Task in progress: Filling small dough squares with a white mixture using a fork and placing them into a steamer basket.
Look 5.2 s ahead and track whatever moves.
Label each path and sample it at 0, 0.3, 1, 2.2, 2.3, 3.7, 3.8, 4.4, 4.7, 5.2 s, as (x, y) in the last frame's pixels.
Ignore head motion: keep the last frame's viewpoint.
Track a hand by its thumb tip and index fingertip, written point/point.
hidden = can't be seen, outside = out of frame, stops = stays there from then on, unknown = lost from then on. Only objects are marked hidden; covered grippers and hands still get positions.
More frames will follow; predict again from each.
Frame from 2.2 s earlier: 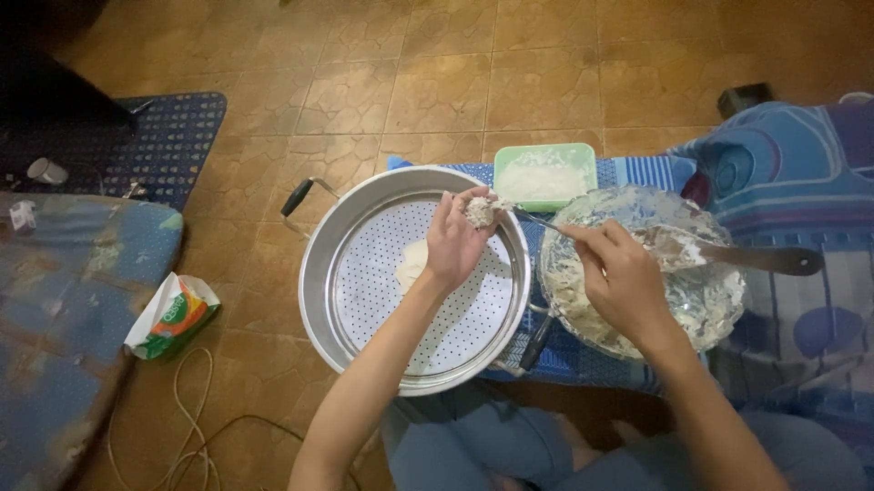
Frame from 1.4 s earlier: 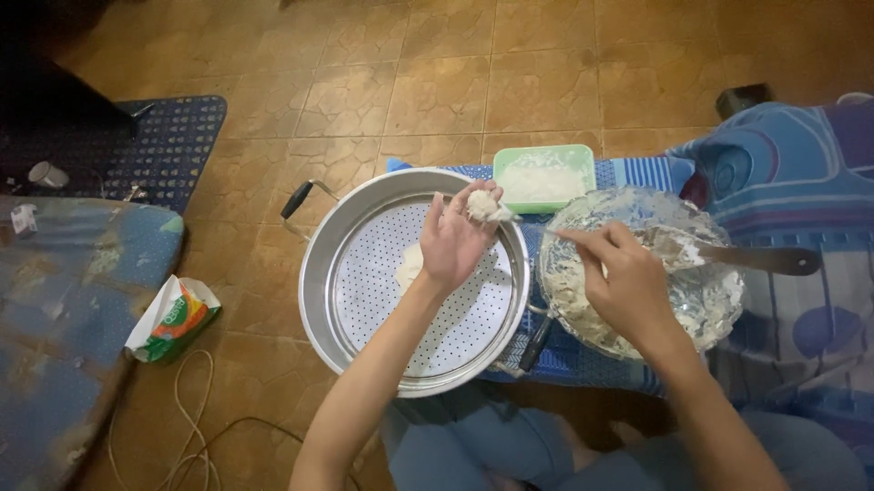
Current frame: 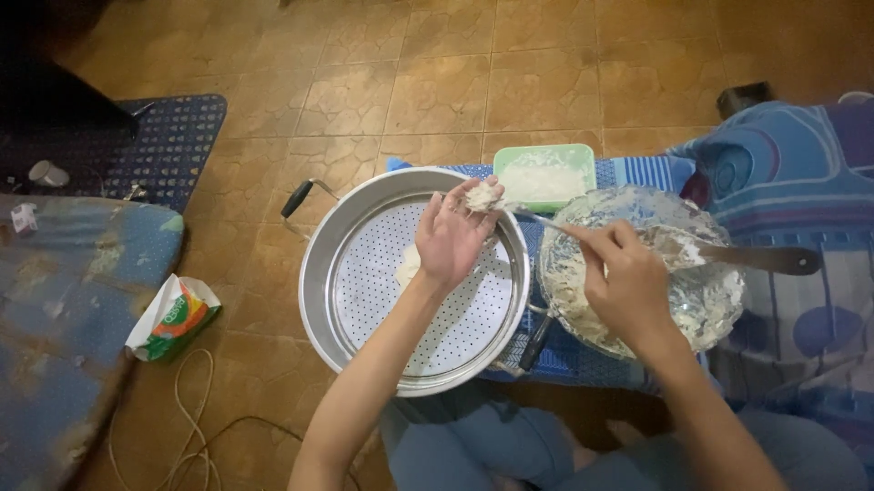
metal fork: (541, 220) (551, 223) (572, 203) (568, 205) (567, 205) (586, 196) (590, 193) (601, 190) (627, 215) (611, 253)
round filled dumpling: (479, 198) (470, 209) (425, 204) (439, 206) (439, 202) (447, 197) stops
small dough square: (408, 265) (408, 265) (408, 265) (408, 265) (408, 265) (408, 265) (408, 265) (423, 269) (417, 265) (469, 250)
left hand: (435, 192)/(472, 178) (436, 194)/(464, 177) (438, 214)/(432, 192) (424, 213)/(421, 198) (424, 209)/(421, 198) (426, 220)/(422, 185) (417, 211)/(413, 188) (425, 264)/(423, 248) (420, 254)/(420, 244) (444, 226)/(458, 196)
right hand: (586, 242)/(565, 230) (595, 240)/(572, 232) (617, 232)/(599, 210) (612, 232)/(595, 213) (612, 232)/(594, 213) (629, 227)/(612, 203) (632, 226)/(617, 201) (649, 222)/(629, 195) (670, 236)/(651, 217) (641, 254)/(634, 256)

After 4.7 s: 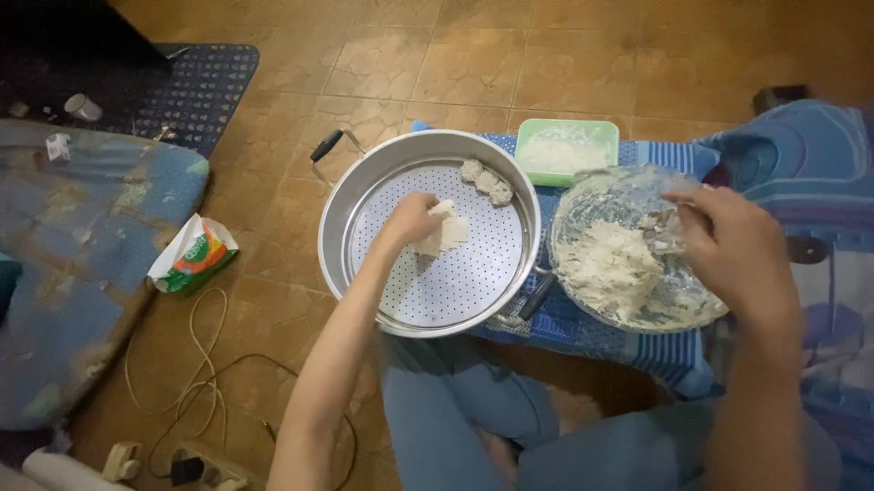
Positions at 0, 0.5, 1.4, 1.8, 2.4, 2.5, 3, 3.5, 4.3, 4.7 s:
metal fork: (649, 194) (626, 235) (647, 262) (625, 260) (637, 233) (638, 218) (588, 198) (594, 198) (603, 186) (577, 197)
small dough square: (442, 210) (484, 186) (526, 189) (534, 193) (533, 195) (536, 196) (539, 195) (537, 187) (524, 180) (523, 181)
left hand: (438, 219)/(438, 211) (466, 191)/(482, 164) (517, 191)/(517, 178) (520, 199)/(542, 171) (524, 191)/(540, 172) (527, 187)/(542, 174) (526, 174)/(551, 170) (533, 186)/(547, 163) (522, 185)/(531, 154) (517, 184)/(531, 154)
right hand: (688, 216)/(672, 197) (656, 237)/(649, 239) (677, 260)/(680, 264) (635, 251)/(646, 250) (648, 232)/(656, 228) (659, 219)/(664, 214) (624, 209)/(606, 204) (627, 210)/(609, 199) (637, 200)/(626, 184) (612, 213)/(597, 196)

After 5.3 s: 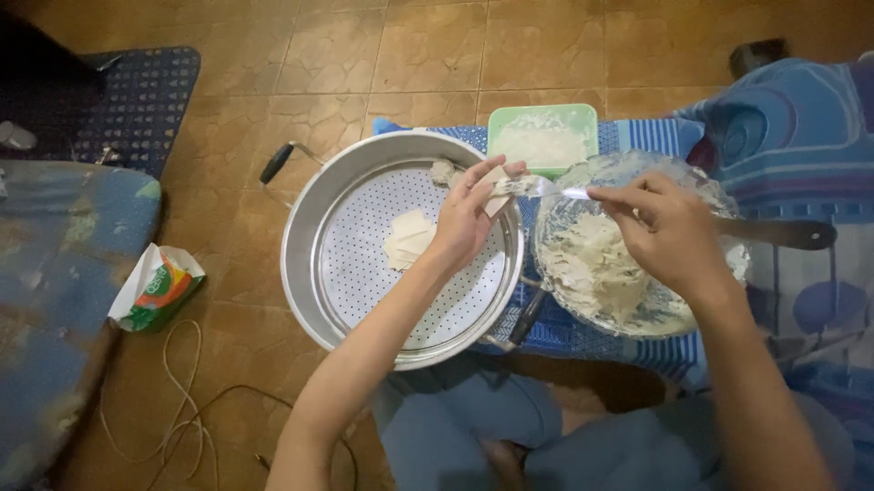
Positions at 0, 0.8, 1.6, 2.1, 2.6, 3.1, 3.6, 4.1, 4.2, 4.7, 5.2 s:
metal fork: (571, 192) (565, 196) (565, 191) (574, 188) (565, 190) (548, 203) (561, 198) (556, 194) (561, 191) (548, 200) (627, 223)
left hand: (490, 186)/(502, 158) (486, 179)/(499, 152) (502, 195)/(490, 154) (501, 193)/(486, 149) (485, 182)/(484, 141) (481, 182)/(491, 146) (485, 190)/(492, 150) (482, 189)/(480, 141) (481, 189)/(480, 141) (472, 177)/(485, 144) (480, 193)/(481, 150)
right hand: (613, 209)/(594, 189) (601, 205)/(587, 197) (600, 200)/(585, 195) (607, 194)/(593, 185) (603, 198)/(586, 191) (582, 208)/(566, 204) (599, 204)/(585, 199) (590, 205)/(575, 199) (596, 200)/(581, 195) (586, 207)/(568, 202) (668, 233)/(663, 218)

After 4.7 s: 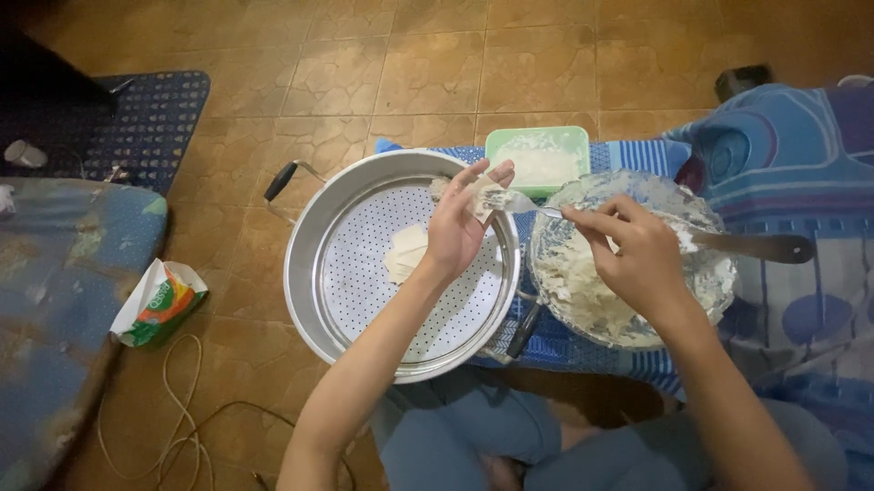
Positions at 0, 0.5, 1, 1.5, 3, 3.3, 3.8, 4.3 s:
metal fork: (546, 210) (623, 233) (637, 288) (609, 280) (565, 208) (563, 209) (567, 202) (551, 208)
small dough square: (485, 198) (482, 200) (493, 205) (495, 206) (502, 209) (501, 208) (495, 201) (494, 201)
left hand: (473, 188)/(485, 156) (480, 203)/(481, 162) (493, 205)/(491, 173) (495, 201)/(504, 180) (494, 194)/(516, 174) (498, 203)/(514, 173) (488, 201)/(495, 162) (481, 198)/(487, 154)
right hand: (583, 217)/(565, 212) (662, 242)/(658, 228) (666, 287)/(674, 293) (626, 275)/(632, 276) (602, 213)/(589, 211) (599, 214)/(588, 211) (598, 210)/(590, 202) (582, 217)/(573, 213)

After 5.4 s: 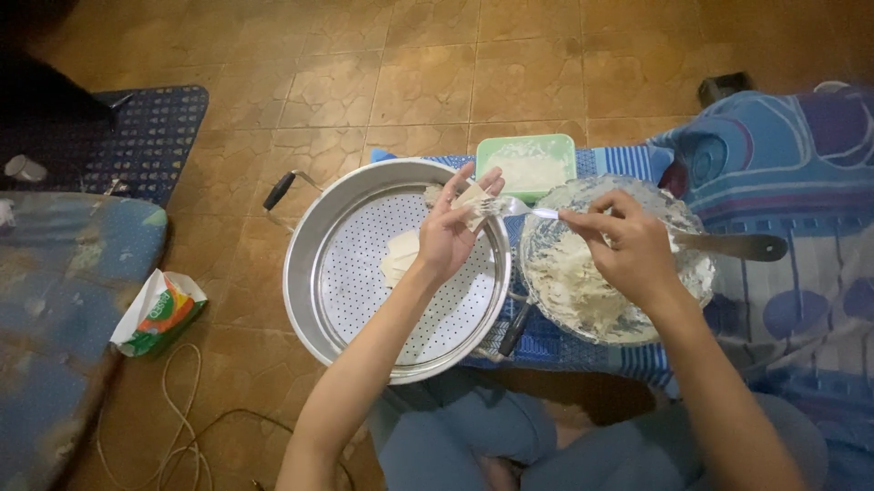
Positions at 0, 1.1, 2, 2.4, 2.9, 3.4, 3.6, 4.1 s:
left hand: (471, 207)/(470, 160) (476, 196)/(475, 179) (472, 193)/(467, 179) stops

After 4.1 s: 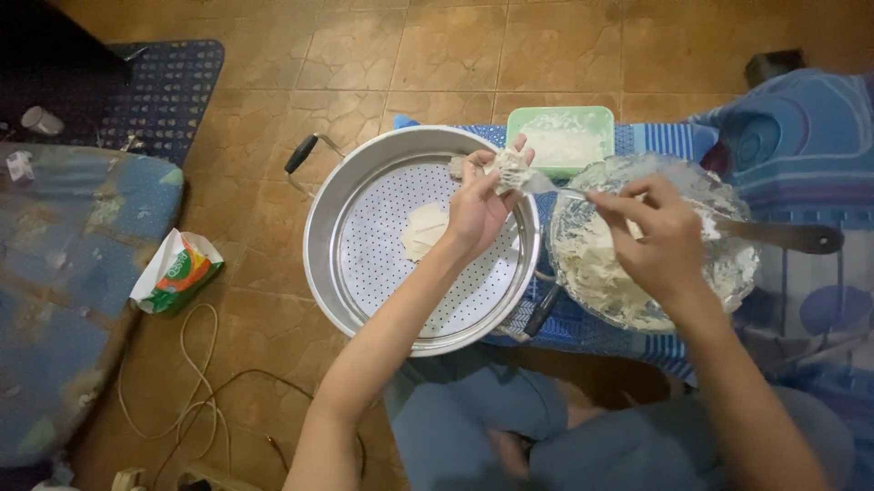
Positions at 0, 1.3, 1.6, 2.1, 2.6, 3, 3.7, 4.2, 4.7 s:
metal fork: (567, 192) (651, 236) (628, 233) (623, 230) (623, 225) (635, 196) (577, 188) (593, 166) (587, 180)
small dough square: (508, 169) (513, 184) (517, 186) (518, 187) (517, 185) (515, 185) (512, 181) (499, 170) (506, 170)
left hand: (497, 172)/(486, 155) (502, 178)/(516, 157) (507, 181)/(521, 157) (507, 180)/(526, 158) (502, 174)/(521, 153) (506, 175)/(517, 153) (516, 182)/(524, 151) (501, 174)/(502, 140) (500, 174)/(507, 137)
right hand: (600, 197)/(593, 194) (677, 234)/(690, 233) (664, 233)/(669, 236) (646, 230)/(650, 229) (648, 227)/(660, 219) (661, 203)/(668, 194) (614, 203)/(601, 190) (639, 191)/(620, 169) (632, 197)/(611, 181)

